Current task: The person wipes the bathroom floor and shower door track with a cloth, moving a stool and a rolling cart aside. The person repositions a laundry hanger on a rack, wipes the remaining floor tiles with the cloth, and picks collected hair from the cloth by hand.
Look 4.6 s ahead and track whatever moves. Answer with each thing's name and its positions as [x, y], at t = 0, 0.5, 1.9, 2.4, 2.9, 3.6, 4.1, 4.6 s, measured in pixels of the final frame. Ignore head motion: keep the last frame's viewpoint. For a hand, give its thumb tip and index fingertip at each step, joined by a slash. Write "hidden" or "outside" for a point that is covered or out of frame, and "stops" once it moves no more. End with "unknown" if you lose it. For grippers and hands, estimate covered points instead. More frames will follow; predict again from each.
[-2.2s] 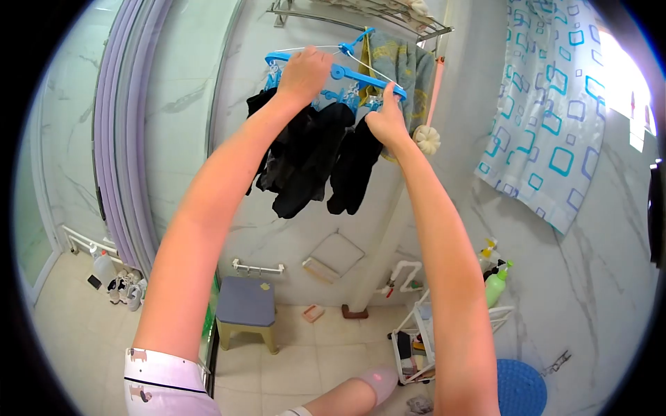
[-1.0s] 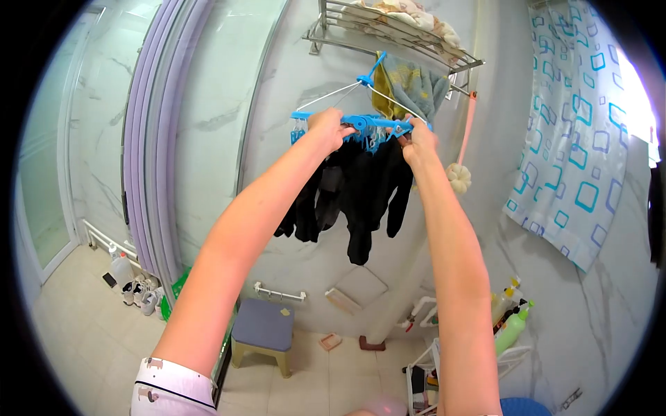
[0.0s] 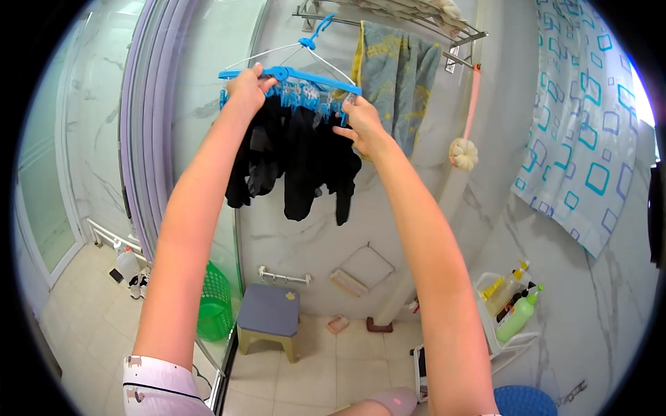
blue clip hanger with dark socks: [289, 88] [302, 103] [326, 106] [326, 106] [326, 106] hidden hidden hidden
white tiered rolling cart: [491, 338] [491, 338] [491, 338] [491, 338] [491, 338] [491, 338] [467, 364] [468, 361]
gray and yellow towel: [395, 83] [395, 83] [414, 90] [391, 117] [391, 117] hidden hidden hidden
left hand: [259, 63]/[258, 68] [266, 75]/[265, 80] [487, 126]/[481, 111] [471, 265]/[476, 256] [471, 368]/[477, 364] [432, 395]/[434, 385] [427, 397]/[428, 396] [431, 379]/[430, 378]
right hand: [343, 103]/[342, 97] [384, 156]/[386, 144] [468, 214]/[465, 210] [475, 272]/[473, 268] [491, 384]/[489, 380] outside [433, 394]/[436, 394] [430, 389]/[437, 385]

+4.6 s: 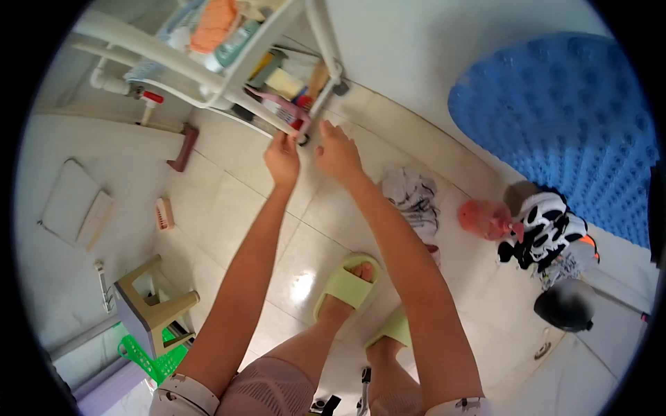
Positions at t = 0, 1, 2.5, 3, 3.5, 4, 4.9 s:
red cleaning cloth: [433, 252] [496, 299] [513, 318] [505, 259] [487, 314] [450, 390] [429, 389]
white tiered rolling cart: [245, 62] [278, 77] stops
left hand: [293, 132]/[292, 131] [399, 256]/[411, 242] [435, 279]/[464, 262] [440, 282]/[474, 256] [437, 281]/[471, 255] [434, 276]/[470, 251] [490, 410]/[498, 408]
right hand: [315, 152]/[324, 123] [480, 297]/[494, 291] [505, 325]/[514, 318] [506, 280]/[508, 270] [479, 323]/[492, 315] [445, 386]/[453, 388] [421, 396]/[434, 393]

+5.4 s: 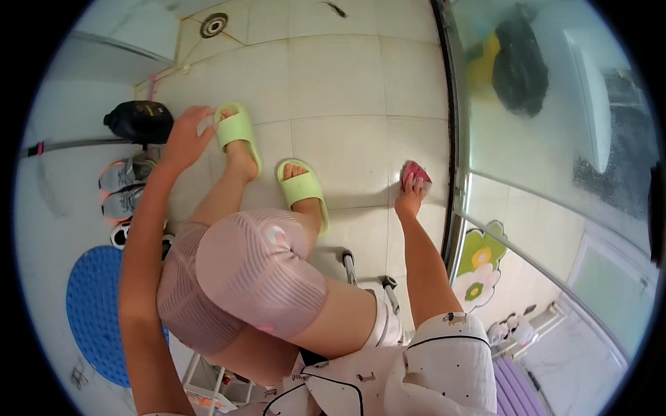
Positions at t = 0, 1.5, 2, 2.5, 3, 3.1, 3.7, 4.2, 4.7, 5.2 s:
red cleaning cloth: [415, 177] [383, 102] [424, 225] [399, 101] [432, 147] [409, 100] [435, 189] [431, 187] [400, 63] [430, 114]
left hand: [211, 127]/[212, 111] [340, 93]/[345, 90] [307, 100]/[318, 69] stops
right hand: [404, 196]/[411, 172] [374, 109]/[386, 105] [417, 220]/[431, 223] [393, 114]/[406, 104] [419, 145]/[433, 141] [393, 105]/[406, 98] [423, 186]/[433, 184] [413, 192]/[426, 186] [386, 72]/[395, 62] [421, 126]/[430, 114]

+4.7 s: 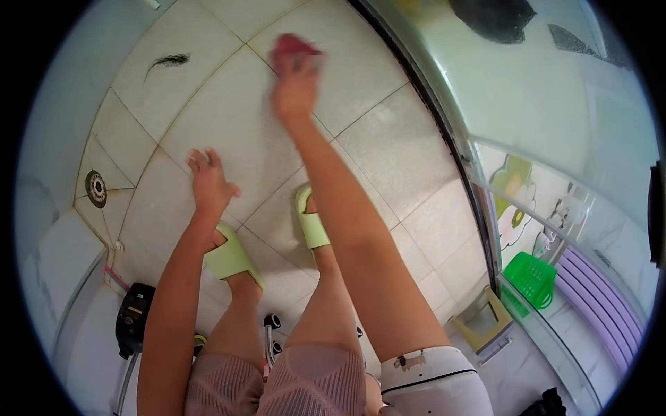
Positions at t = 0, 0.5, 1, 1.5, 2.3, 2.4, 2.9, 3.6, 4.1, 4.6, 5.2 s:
red cleaning cloth: [296, 53] [384, 90] [186, 149] [229, 110] [150, 156] [131, 202] [153, 153] [174, 182] [103, 199] [115, 185] [103, 226]
small round white drain cap: [119, 246] [119, 246] [119, 246] [119, 246] [119, 246] [119, 246] [121, 246] [96, 190] stops
left hand: [235, 192]/[208, 148] [235, 194]/[207, 151] [176, 207]/[148, 189] [188, 248]/[151, 236] [155, 257]/[150, 243] [154, 258]/[149, 245] [127, 250]/[120, 252] [95, 203]/[88, 201] [117, 244]/[109, 238] [127, 257]/[117, 249] [162, 293]/[150, 285]
right hand: [288, 80]/[289, 57] [381, 115]/[383, 91] [201, 168]/[186, 155] [228, 137]/[230, 108] [157, 171]/[143, 154] [145, 212]/[130, 206] [172, 161]/[149, 158] [194, 201]/[172, 190] [113, 209]/[103, 201] [129, 197]/[115, 187] [113, 227]/[104, 228]

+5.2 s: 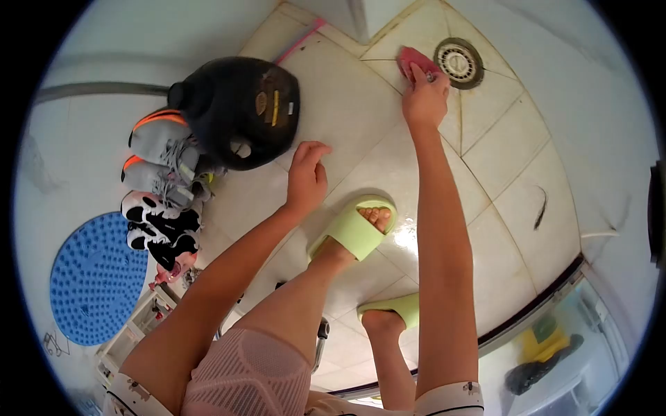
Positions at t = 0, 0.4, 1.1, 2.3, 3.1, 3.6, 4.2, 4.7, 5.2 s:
red cleaning cloth: [417, 64] [323, 95] [311, 161] [411, 104] [529, 117] [556, 243] [487, 329] [528, 267] [548, 236]
left hand: [314, 168]/[330, 152] [293, 190]/[303, 175] [282, 201]/[290, 187] [384, 159]/[399, 153] [461, 184]/[483, 166] [471, 207]/[506, 169] stops
right hand: [413, 84]/[413, 64] [325, 107]/[314, 93] [333, 171]/[311, 159] [405, 117]/[403, 106] [529, 132]/[528, 121] [546, 246]/[553, 238] [485, 322]/[490, 327] [515, 279]/[527, 269] [535, 248]/[548, 237]

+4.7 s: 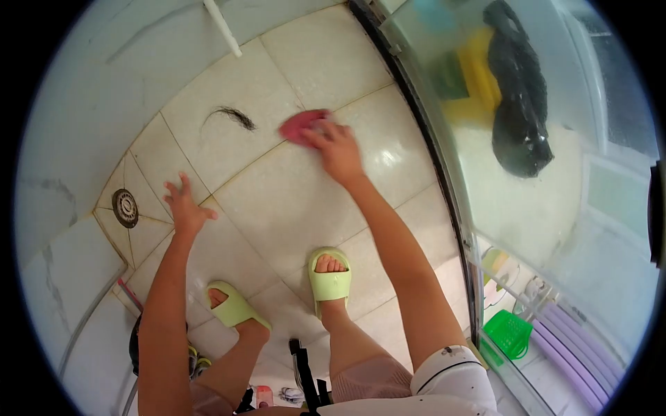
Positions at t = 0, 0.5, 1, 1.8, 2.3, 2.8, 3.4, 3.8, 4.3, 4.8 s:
red cleaning cloth: [305, 127] [267, 93] [337, 20] [351, 119] [198, 175] [263, 108] [208, 204] [343, 137] [166, 272] [265, 198]
left hand: [212, 216]/[180, 172] [215, 219]/[181, 173] [212, 218]/[181, 174] [210, 218]/[180, 175] [211, 216]/[179, 174] [211, 215]/[175, 176] [183, 269]/[168, 255] [178, 283]/[170, 273] [178, 298]/[170, 292] [176, 295]/[168, 288]
right hand: [324, 145]/[306, 130] [284, 113]/[267, 94] [324, 32]/[335, 20] [354, 132]/[342, 113] [211, 192]/[195, 179] [264, 124]/[265, 110] [227, 200]/[209, 202] [346, 149]/[348, 138] [177, 281]/[170, 278] [270, 209]/[268, 202]

